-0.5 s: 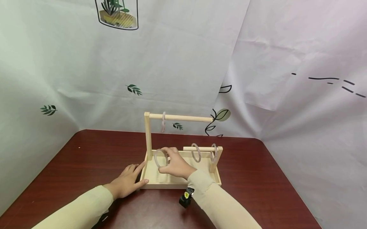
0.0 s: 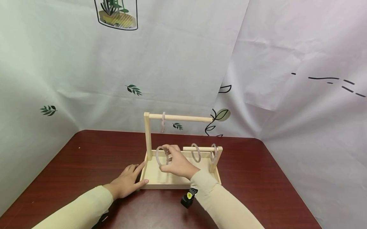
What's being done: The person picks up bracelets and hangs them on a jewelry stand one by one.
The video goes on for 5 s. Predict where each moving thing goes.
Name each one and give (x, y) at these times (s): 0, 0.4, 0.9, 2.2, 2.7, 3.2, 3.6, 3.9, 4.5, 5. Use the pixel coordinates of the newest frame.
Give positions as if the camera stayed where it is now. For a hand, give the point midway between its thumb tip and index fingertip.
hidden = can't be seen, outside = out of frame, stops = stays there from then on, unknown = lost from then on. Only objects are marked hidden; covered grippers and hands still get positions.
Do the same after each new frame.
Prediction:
translucent pale lilac bangle: (162, 156) (165, 153) (172, 147) (191, 138) (200, 135) (209, 132) (213, 128) (215, 125) (211, 122) (207, 120)
right hand: (157, 159) (159, 155) (166, 148) (187, 138) (197, 135) (207, 132) (211, 129) (212, 126) (210, 122) (206, 120)

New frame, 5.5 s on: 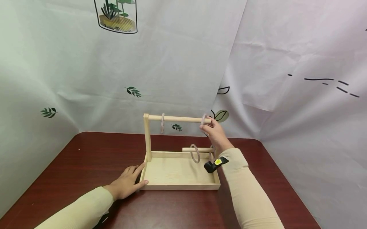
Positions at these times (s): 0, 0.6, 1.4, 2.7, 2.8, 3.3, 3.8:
translucent pale lilac bangle: (203, 122) (200, 123) (191, 123) (186, 124) (186, 124) (186, 124) hidden
right hand: (201, 121) (196, 124) (188, 124) (183, 124) stops

